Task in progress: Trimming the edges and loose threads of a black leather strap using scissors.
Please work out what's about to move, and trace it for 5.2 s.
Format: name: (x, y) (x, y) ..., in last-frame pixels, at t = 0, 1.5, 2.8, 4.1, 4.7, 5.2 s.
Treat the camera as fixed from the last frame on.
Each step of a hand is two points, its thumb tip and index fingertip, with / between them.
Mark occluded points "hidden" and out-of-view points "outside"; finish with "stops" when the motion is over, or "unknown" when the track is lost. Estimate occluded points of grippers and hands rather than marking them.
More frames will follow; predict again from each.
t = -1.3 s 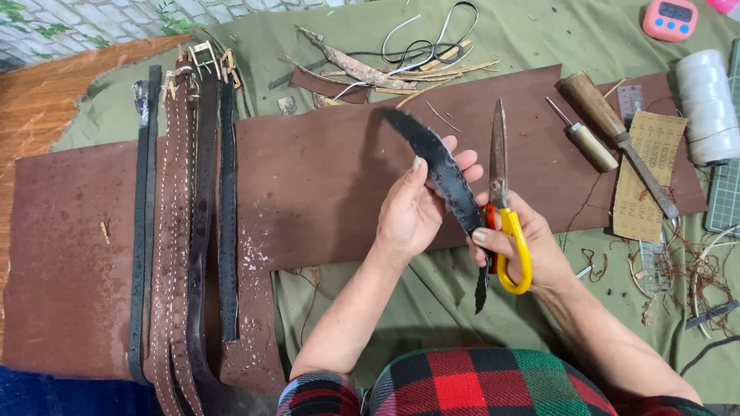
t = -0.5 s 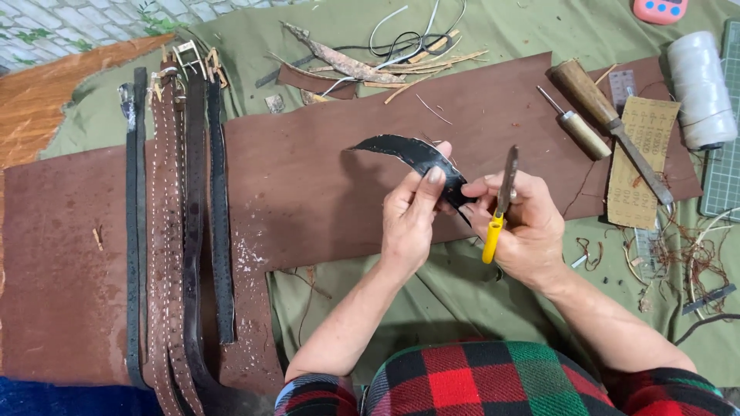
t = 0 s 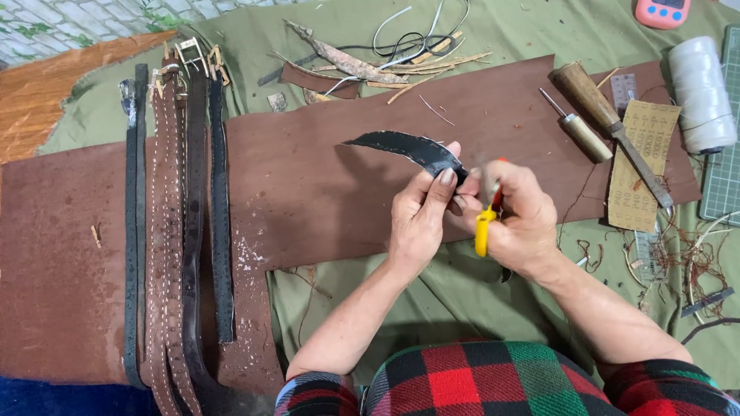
black leather strap: (442, 163) (444, 168) (449, 176) (382, 116) (354, 112) (347, 109)
scissors with yellow and red handles: (489, 208) (510, 226) (534, 191) (490, 215) (476, 231) (458, 229)
left hand: (446, 168)/(460, 161) (441, 178)/(458, 153) (441, 181)/(458, 155) (412, 152)/(400, 132) (389, 155)/(378, 135) (393, 160)/(382, 140)
right hand: (462, 198)/(480, 168) (498, 265)/(516, 203) (518, 221)/(516, 179) (474, 248)/(475, 208) (451, 277)/(477, 208) (433, 274)/(462, 205)

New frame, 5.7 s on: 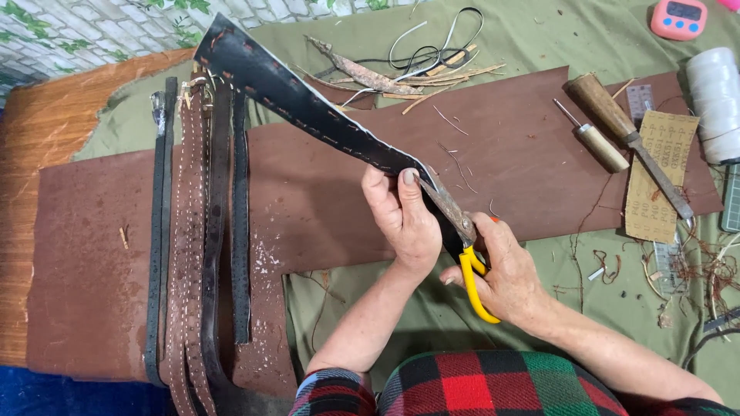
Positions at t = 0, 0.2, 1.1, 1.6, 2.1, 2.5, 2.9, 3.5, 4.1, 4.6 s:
black leather strap: (353, 139) (353, 139) (357, 136) (369, 132) (371, 135) (371, 132) (376, 137) (391, 144) (407, 152) (416, 159)
left hand: (404, 174)/(391, 157) (403, 173)/(389, 156) (399, 169)/(393, 153) (404, 172)/(396, 156) (403, 172)/(397, 156) (406, 172)/(398, 155) (407, 172)/(398, 156) (411, 172)/(401, 153) (419, 169)/(412, 152) (423, 171)/(416, 156)
right hand: (441, 274)/(470, 212) (442, 270)/(470, 215) (441, 259)/(466, 210) (442, 256)/(468, 208) (435, 271)/(463, 206) (441, 259)/(469, 209) (440, 255)/(465, 210) (442, 250)/(466, 208) stops

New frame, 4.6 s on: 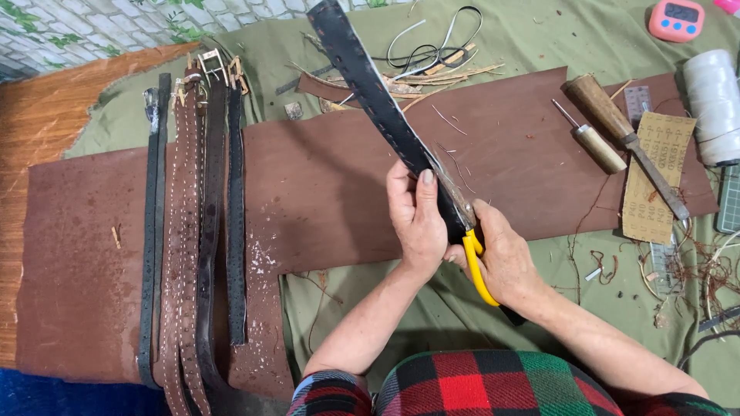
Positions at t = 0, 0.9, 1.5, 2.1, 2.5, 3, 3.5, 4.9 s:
black leather strap: (416, 158) (428, 165) (440, 172) (436, 201) (434, 200) (446, 210) stops
left hand: (423, 171)/(417, 155) (433, 176)/(427, 159) (438, 177)/(434, 164) (417, 170)/(419, 160) (410, 167)/(411, 159) (428, 179)/(430, 175) (440, 184)/(441, 179) (427, 172)/(431, 174)
right hand: (441, 249)/(468, 204) (451, 240)/(473, 203) (453, 236)/(473, 198) (454, 246)/(466, 215) (452, 243)/(474, 207) (443, 249)/(473, 202) (444, 248)/(470, 201) (445, 243)/(469, 205)

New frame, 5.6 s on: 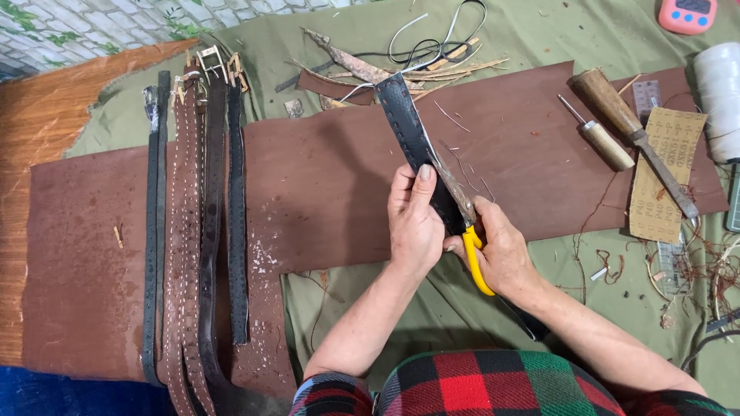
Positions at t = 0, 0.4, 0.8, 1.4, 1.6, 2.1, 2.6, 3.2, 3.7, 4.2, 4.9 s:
left hand: (429, 170)/(433, 172) (430, 173)/(433, 175) (417, 169)/(422, 172) (427, 173)/(433, 176) (428, 173)/(434, 176) (431, 173)/(437, 177) (429, 173)/(434, 178) (414, 169)/(417, 172) (434, 175)/(436, 178) stops

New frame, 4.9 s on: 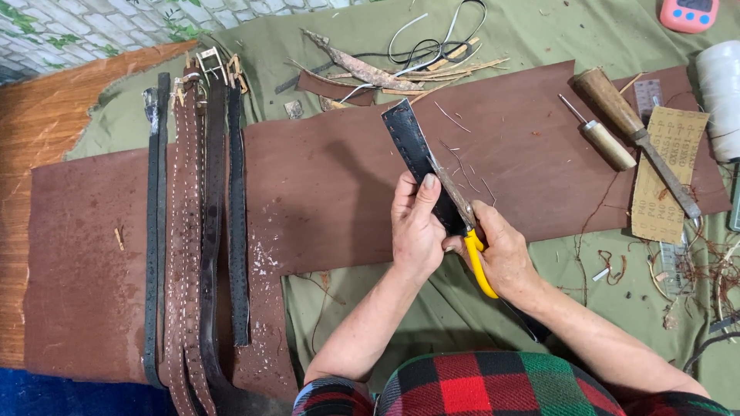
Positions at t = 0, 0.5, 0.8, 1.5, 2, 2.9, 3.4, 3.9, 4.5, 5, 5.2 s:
black leather strap: (454, 223) (456, 223) (449, 219) (460, 223) (460, 226) (463, 226) (459, 231) (456, 219) (397, 148) (411, 141) (422, 155)
scissors with yellow and red handles: (469, 220) (470, 220) (470, 217) (473, 218) (475, 222) (477, 220) (489, 209) (494, 216) (480, 224) (486, 190) (469, 147)
left hand: (433, 176)/(435, 178) (435, 177)/(438, 181) (425, 161)/(425, 164) (434, 167)/(436, 172) (435, 174)/(438, 178) (443, 180)/(445, 183) (425, 173)/(426, 173) (447, 196)/(442, 191) (414, 159)/(385, 146) (419, 140)/(416, 134) (419, 143)/(415, 135)
right hand: (448, 240)/(465, 208) (451, 239)/(467, 208) (451, 240)/(468, 209) (454, 235)/(473, 205) (454, 238)/(472, 208) (456, 236)/(472, 208) (470, 230)/(486, 198) (475, 233)/(490, 203) (462, 247)/(479, 214) (466, 208)/(487, 177) (456, 170)/(469, 138)

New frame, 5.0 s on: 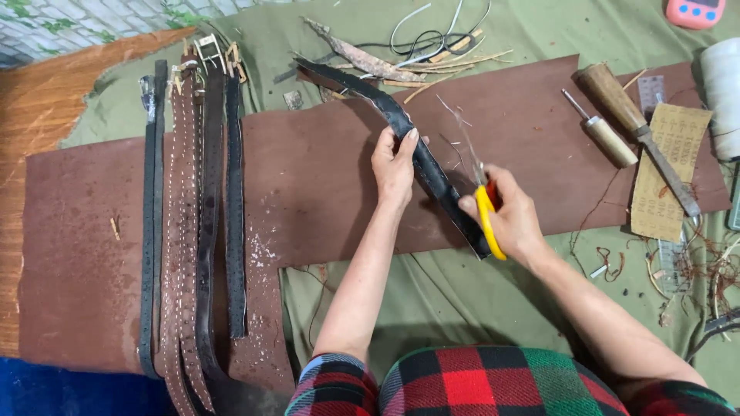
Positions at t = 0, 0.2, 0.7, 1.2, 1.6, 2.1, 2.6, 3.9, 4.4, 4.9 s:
black leather strap: (407, 133) (418, 147) (408, 142) (400, 156) (397, 157) (406, 168) (407, 168) (418, 172) stops
scissors with yellow and red handles: (481, 183) (464, 139) (439, 160) (462, 156) (461, 157) (445, 174) (437, 179) (442, 175) (448, 176) (452, 164)
left hand: (414, 131)/(412, 126) (415, 134)/(411, 127) (405, 136)/(397, 120) (366, 141)/(382, 115) (377, 137)/(382, 119) (386, 139)/(385, 144) (391, 143)/(390, 144) (408, 147)/(398, 132) (410, 148)/(402, 133) (403, 145)/(399, 127)
right hand: (461, 200)/(482, 169) (451, 162)/(464, 130) (437, 185)/(442, 148) (448, 183)/(447, 164) (444, 183)/(445, 163) (431, 201)/(447, 162) (429, 209)/(441, 164) (429, 203)/(448, 163) (434, 197)/(448, 164) (435, 184)/(428, 173)

